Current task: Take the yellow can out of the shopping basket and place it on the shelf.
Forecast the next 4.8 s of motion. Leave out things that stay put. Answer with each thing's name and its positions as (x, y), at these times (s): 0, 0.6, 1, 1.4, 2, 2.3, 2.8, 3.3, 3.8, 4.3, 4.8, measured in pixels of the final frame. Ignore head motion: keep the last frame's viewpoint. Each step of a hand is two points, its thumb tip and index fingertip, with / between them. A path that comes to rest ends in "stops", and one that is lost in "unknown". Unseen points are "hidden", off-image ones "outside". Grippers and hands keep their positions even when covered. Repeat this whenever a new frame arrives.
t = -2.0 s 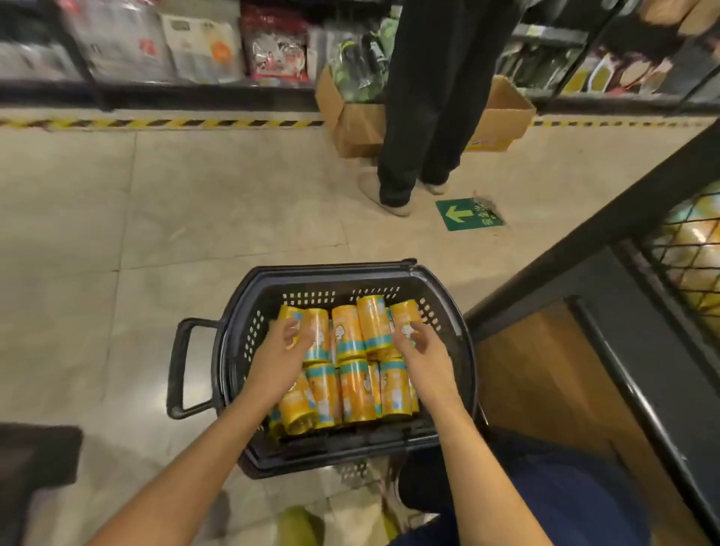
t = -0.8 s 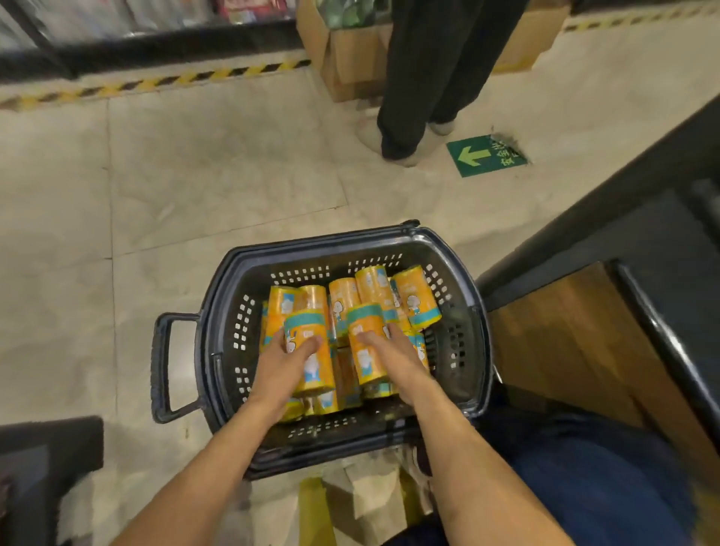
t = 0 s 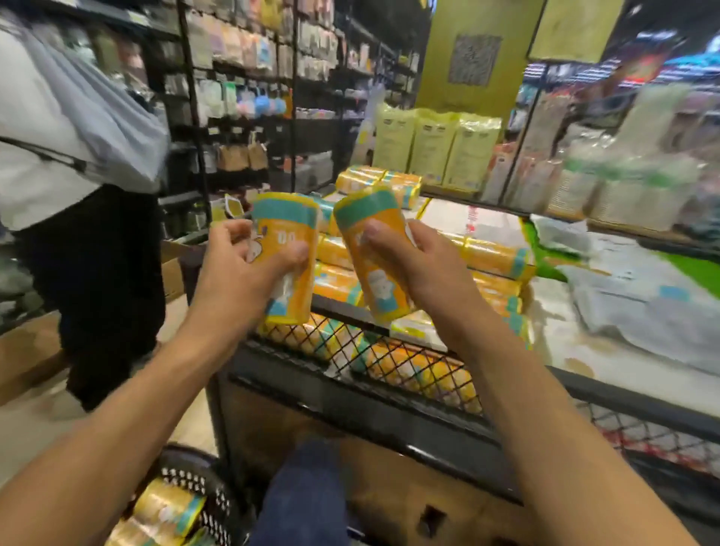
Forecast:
yellow can with teal band: (283, 257) (444, 292) (437, 302) (435, 304) (422, 304) (410, 300) stops
yellow can with teal band: (377, 253) (518, 307) (505, 322) (503, 325) (492, 324) stops
yellow can with teal band: (111, 545) (111, 545) (111, 545) (111, 545) (111, 545) (111, 545) (111, 545) (111, 545) (112, 544) outside (110, 502)
left hand: (307, 249)/(261, 227) (437, 315)/(451, 274) (433, 323)/(455, 288) (436, 317)/(451, 286) (423, 267)/(404, 272) (400, 248)/(388, 250) (137, 296)/(147, 288) outside outside outside outside
right hand: (370, 227)/(373, 247) (493, 310)/(504, 292) (485, 335)/(485, 297) (483, 332)/(485, 300) (498, 296)/(499, 301) (511, 259)/(509, 262) (202, 268)/(213, 271) (40, 486)/(59, 479) outside/(138, 525) outside/(138, 529) (84, 499)/(109, 493)

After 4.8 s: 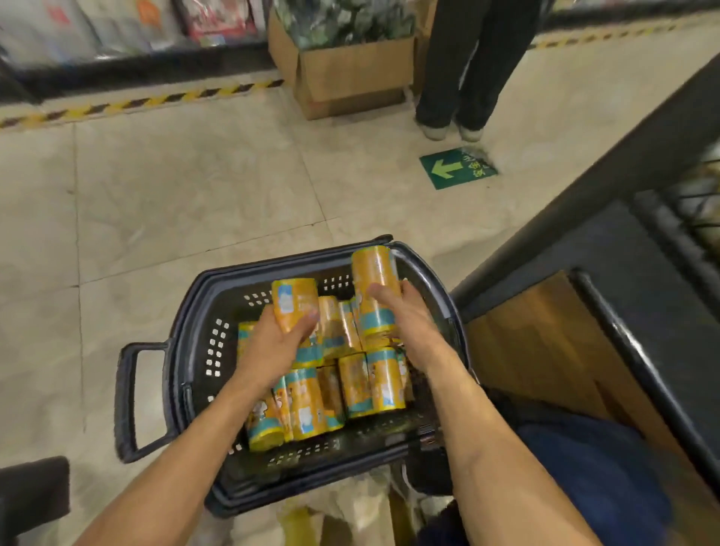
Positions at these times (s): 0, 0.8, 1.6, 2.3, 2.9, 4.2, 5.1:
yellow can with teal band: (330, 323) (330, 323) (330, 323) (330, 323) (330, 323) (329, 319) (382, 279)
yellow can with teal band: (395, 309) (395, 309) (395, 309) (395, 309) (395, 309) (389, 306) (470, 292)

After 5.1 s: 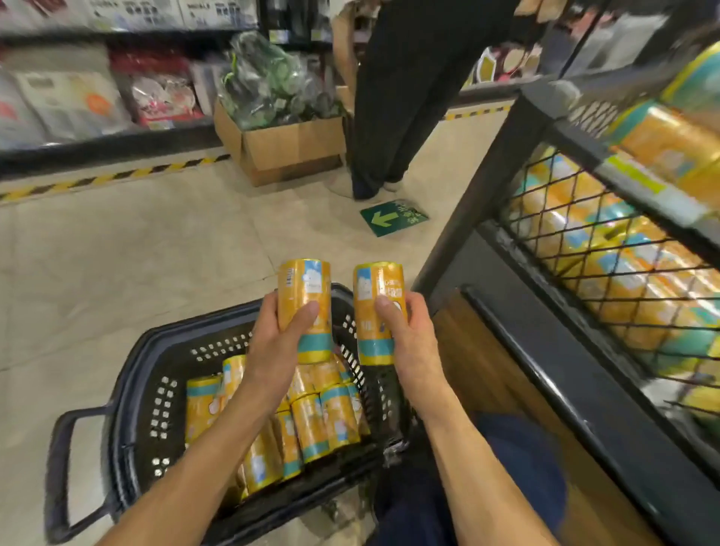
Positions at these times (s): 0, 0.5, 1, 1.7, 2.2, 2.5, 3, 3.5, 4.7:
yellow can with teal band: (305, 310) hidden hidden outside outside stops
yellow can with teal band: (379, 312) hidden hidden outside outside stops
yellow can with teal band: (259, 456) (259, 456) (259, 456) (259, 456) (259, 456) (259, 456) (259, 456) (255, 447) (280, 352)
yellow can with teal band: (339, 414) (339, 414) (339, 414) (339, 414) (339, 414) (339, 414) (339, 414) (336, 417) (370, 329)
left hand: (319, 302)/(305, 291) outside outside outside unknown

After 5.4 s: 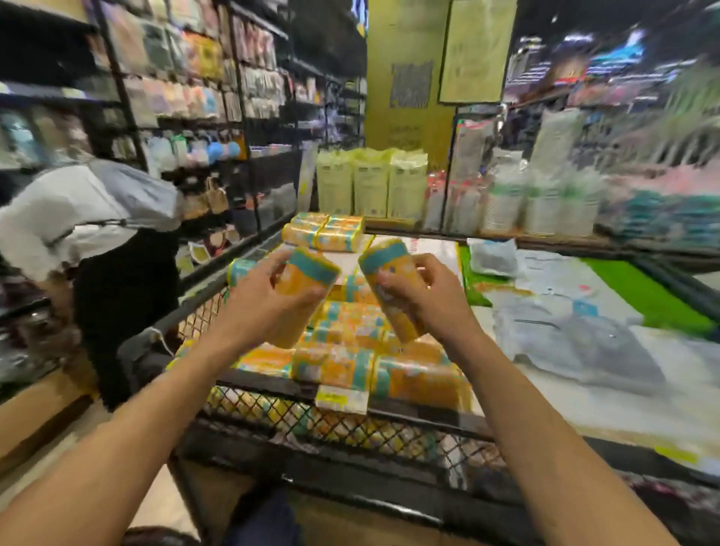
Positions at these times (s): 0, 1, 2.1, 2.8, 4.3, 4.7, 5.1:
yellow can with teal band: (299, 295) (374, 296) hidden hidden (363, 300) stops
yellow can with teal band: (395, 288) (415, 299) hidden hidden (424, 307) stops
yellow can with teal band: hidden hidden hidden outside (98, 419) (314, 280) (370, 259)
yellow can with teal band: outside outside outside outside (207, 377) (402, 265) (430, 262)
left hand: (325, 290)/(306, 258) (379, 301)/(385, 286) (29, 532)/(24, 524) outside (115, 414)/(101, 404) (331, 292)/(313, 261) (370, 276)/(372, 248)
right hand: (378, 276)/(396, 272) (410, 295)/(409, 286) (78, 479)/(83, 464) outside (185, 388)/(207, 363) (388, 268)/(414, 253) (424, 273)/(439, 253)

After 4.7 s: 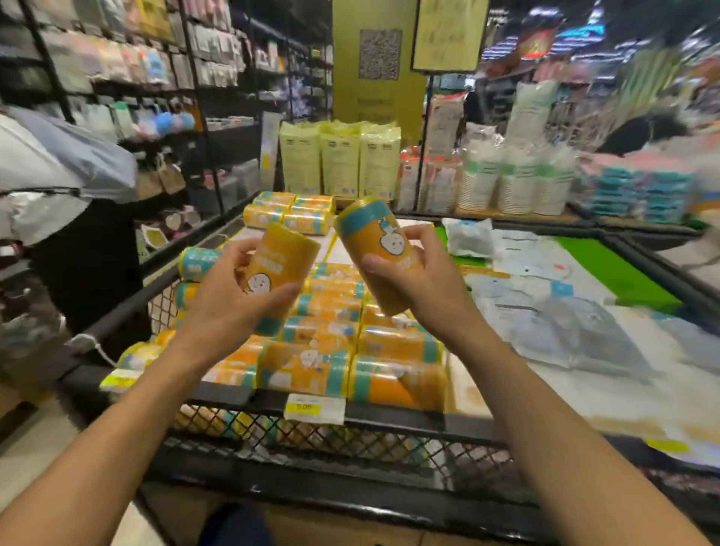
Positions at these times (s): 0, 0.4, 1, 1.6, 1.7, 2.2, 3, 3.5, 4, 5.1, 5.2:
yellow can with teal band: (277, 276) (343, 245) (346, 261) stops
yellow can with teal band: (381, 254) (410, 245) (403, 265) (391, 273) stops
yellow can with teal band: outside outside outside outside outside outside outside outside outside outside (64, 543)
left hand: (298, 288)/(275, 252) (343, 265)/(345, 233) (344, 275)/(345, 248) (182, 273)/(189, 267) (114, 297)/(126, 285) outside outside outside outside outside outside
right hand: (365, 260)/(394, 239) (403, 260)/(419, 237) (401, 277)/(404, 253) (274, 253)/(282, 241) (216, 272)/(228, 258) outside outside outside outside outside outside/(55, 528)

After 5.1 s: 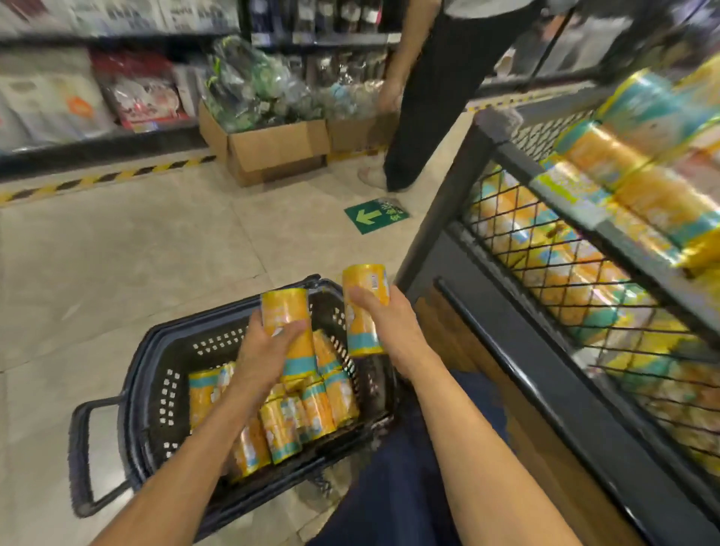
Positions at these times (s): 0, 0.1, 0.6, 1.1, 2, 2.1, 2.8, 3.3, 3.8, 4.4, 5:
yellow can with teal band: (288, 334) (317, 309) outside outside outside outside hidden hidden hidden hidden hidden
yellow can with teal band: (367, 308) (413, 297) hidden outside outside outside hidden hidden hidden hidden hidden
yellow can with teal band: (204, 396) (204, 396) (204, 396) (204, 396) (204, 396) (204, 396) (204, 396) (204, 392) (205, 388) (212, 391) (261, 334)
yellow can with teal band: (290, 362) (290, 362) (290, 362) (290, 362) (290, 362) (290, 362) (290, 362) (290, 362) (288, 362) (292, 372) (328, 320)
left hand: (305, 322)/(288, 315) (338, 297)/(316, 284) outside outside outside outside (284, 139)/(292, 120) (223, 333)/(221, 325) (224, 381)/(196, 375) (233, 383)/(203, 378) (271, 314)/(255, 314)
right hand: (349, 290)/(359, 292) (393, 276)/(402, 275) outside outside outside outside (393, 142)/(400, 120) (291, 311)/(303, 297) (277, 355)/(302, 346) (276, 373)/(300, 363) (313, 306)/(325, 314)

